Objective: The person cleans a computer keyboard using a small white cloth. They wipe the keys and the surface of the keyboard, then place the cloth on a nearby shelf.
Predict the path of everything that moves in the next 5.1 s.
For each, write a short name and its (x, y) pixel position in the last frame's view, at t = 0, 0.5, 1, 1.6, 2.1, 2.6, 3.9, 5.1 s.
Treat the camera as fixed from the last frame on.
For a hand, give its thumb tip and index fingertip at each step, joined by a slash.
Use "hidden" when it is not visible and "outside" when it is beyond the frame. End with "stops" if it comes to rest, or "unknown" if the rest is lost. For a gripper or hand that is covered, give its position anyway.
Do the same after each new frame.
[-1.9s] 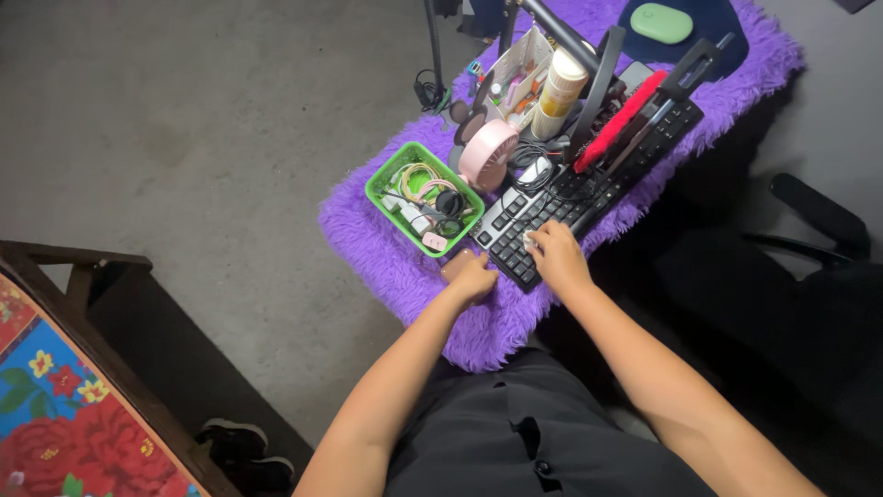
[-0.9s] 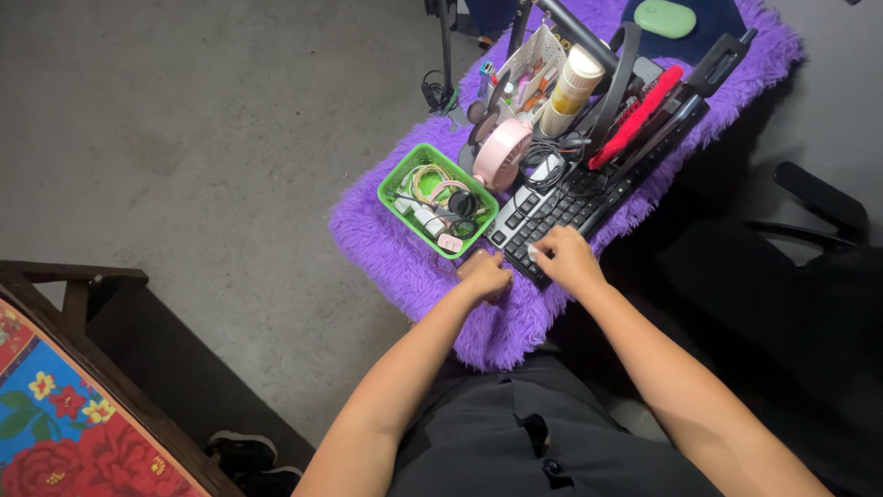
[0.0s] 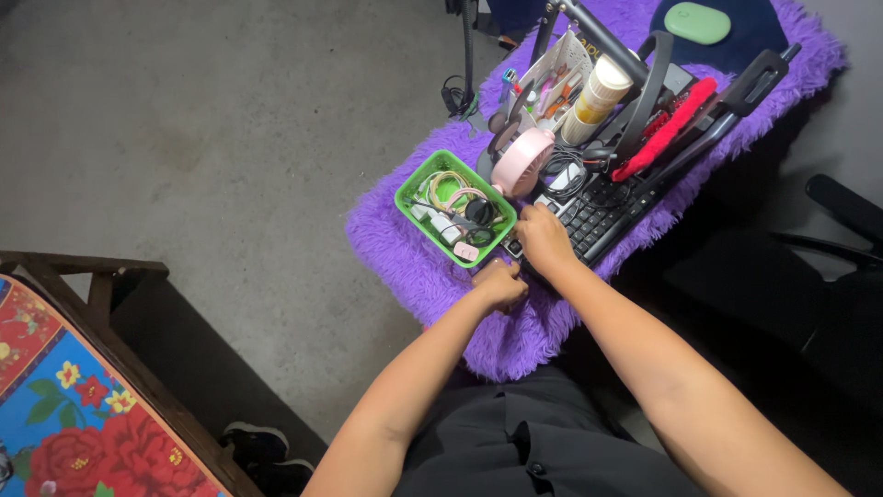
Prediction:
small white cloth: (532, 254) (518, 248) (539, 264) (551, 272) (559, 270) (561, 279) (612, 270) (633, 220)
left hand: (525, 286)/(526, 274) (525, 286)/(527, 280) (531, 275)/(529, 296) (534, 284)/(536, 287) (532, 289)/(536, 276) (534, 287)/(535, 292) (536, 283)/(537, 285) (537, 276)/(541, 274)
right hand: (521, 234)/(518, 235) (526, 254)/(518, 249) (544, 269)/(540, 265) (548, 280)/(552, 272) (562, 276)/(561, 271) (563, 286)/(560, 281) (612, 275)/(616, 272) (634, 227)/(632, 225)

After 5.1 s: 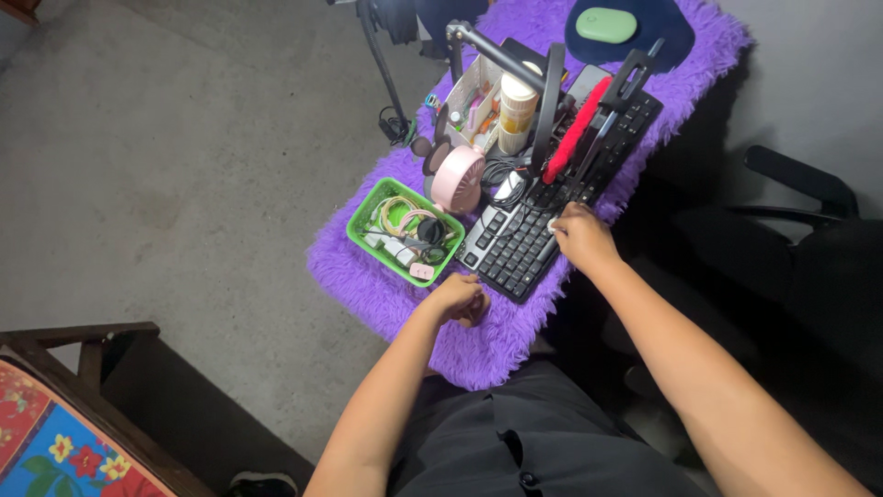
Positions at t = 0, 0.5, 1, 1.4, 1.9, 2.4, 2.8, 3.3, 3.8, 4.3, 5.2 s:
small white cloth: (553, 225) (618, 169) (613, 160) (633, 161) (636, 124) (641, 139) (661, 147) (623, 179) (582, 235) (530, 288) (512, 239)
left hand: (480, 287)/(485, 284) (484, 286)/(484, 295) (491, 283)/(490, 295) (490, 280)/(489, 292) (492, 283)/(493, 288) (489, 283)/(491, 289) (490, 284)/(490, 290) (490, 287)/(487, 292) (487, 293)/(487, 296) (482, 292)/(480, 296) (475, 292)/(472, 268)
right hand: (555, 232)/(553, 230) (617, 172)/(623, 168) (623, 161)/(612, 161) (646, 163)/(639, 164) (633, 123)/(637, 123) (646, 134)/(643, 138) (665, 147)/(666, 140) (620, 177)/(628, 179) (581, 241)/(585, 235) (530, 293)/(534, 291) (512, 217)/(513, 217)

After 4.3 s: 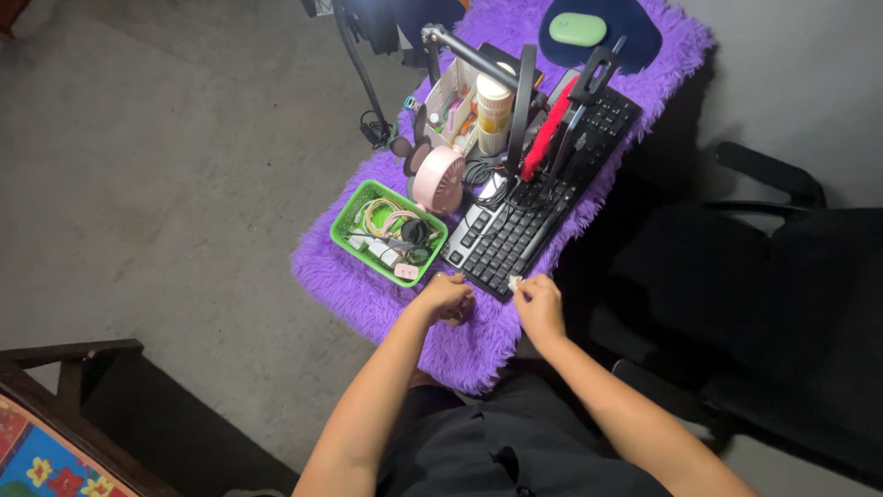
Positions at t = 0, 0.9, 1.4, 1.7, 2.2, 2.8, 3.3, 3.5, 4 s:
small white cloth: (515, 283) (495, 236) (484, 212) (488, 218) (474, 239) hidden hidden hidden hidden
left hand: (468, 290)/(467, 294) (462, 290)/(457, 267) (464, 287)/(461, 267) (463, 288)/(461, 267) (451, 238)/(467, 245) (458, 268)/(471, 276) (496, 277)/(494, 289) (493, 278)/(487, 293) (486, 279)/(485, 290)
right hand: (515, 288)/(518, 285) (494, 214)/(495, 215) (487, 217)/(484, 212) (492, 222)/(490, 217) (483, 242)/(478, 235) (517, 261)/(519, 257) (552, 233)/(569, 221) (547, 233)/(572, 221) (543, 230)/(569, 217)

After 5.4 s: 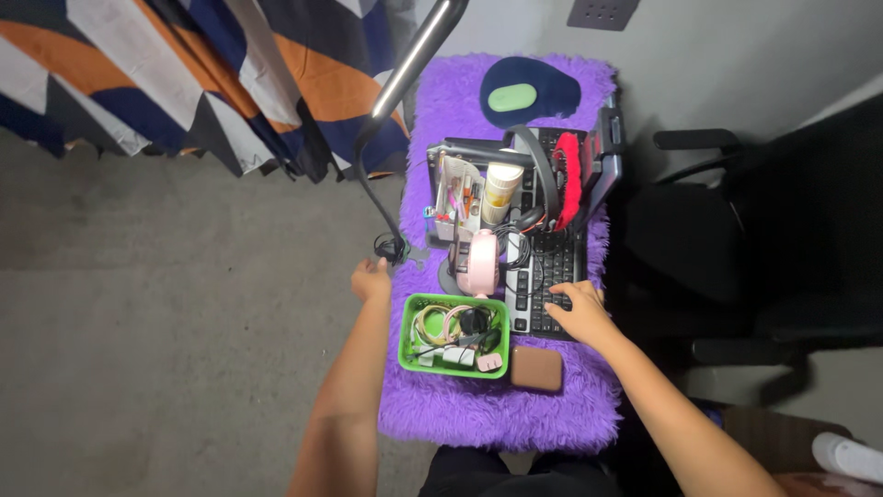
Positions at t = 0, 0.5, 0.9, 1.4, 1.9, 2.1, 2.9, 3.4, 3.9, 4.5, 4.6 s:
left hand: (384, 259)/(366, 258) (383, 258)/(370, 253) (382, 261)/(375, 260) (382, 289)/(377, 290) (385, 338)/(382, 334) (383, 337)/(380, 330) (486, 375)/(488, 346) (516, 376)/(510, 364) (518, 375)/(512, 359) stops
right hand: (548, 310)/(552, 292) (546, 307)/(551, 292) (538, 301)/(543, 288) (543, 328)/(553, 309) (482, 371)/(485, 345) (480, 376)/(484, 342) (548, 401)/(549, 361) (576, 416)/(560, 373) (584, 413)/(560, 374) (578, 396)/(571, 354) (582, 363)/(592, 332)

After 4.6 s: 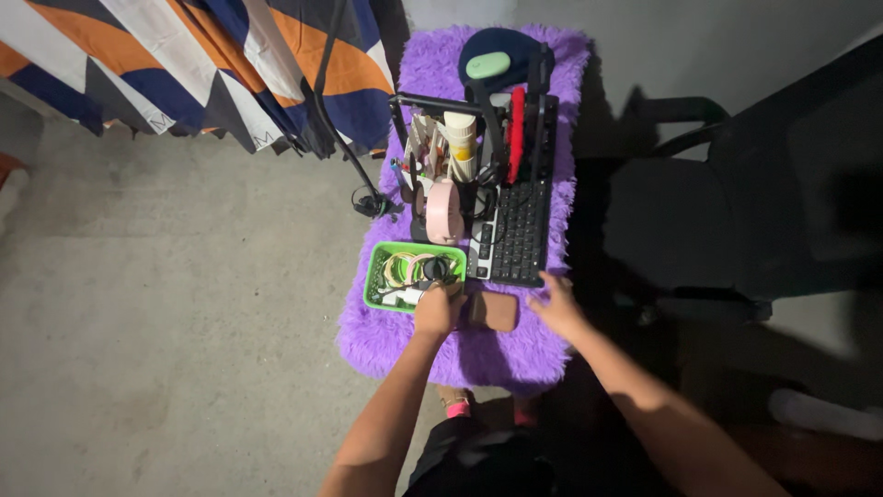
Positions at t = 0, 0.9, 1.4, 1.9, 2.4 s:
right hand: (530, 299)/(542, 272) (535, 267)/(537, 259) (539, 261)/(541, 256) (540, 265)/(541, 258) (664, 204)/(659, 218)

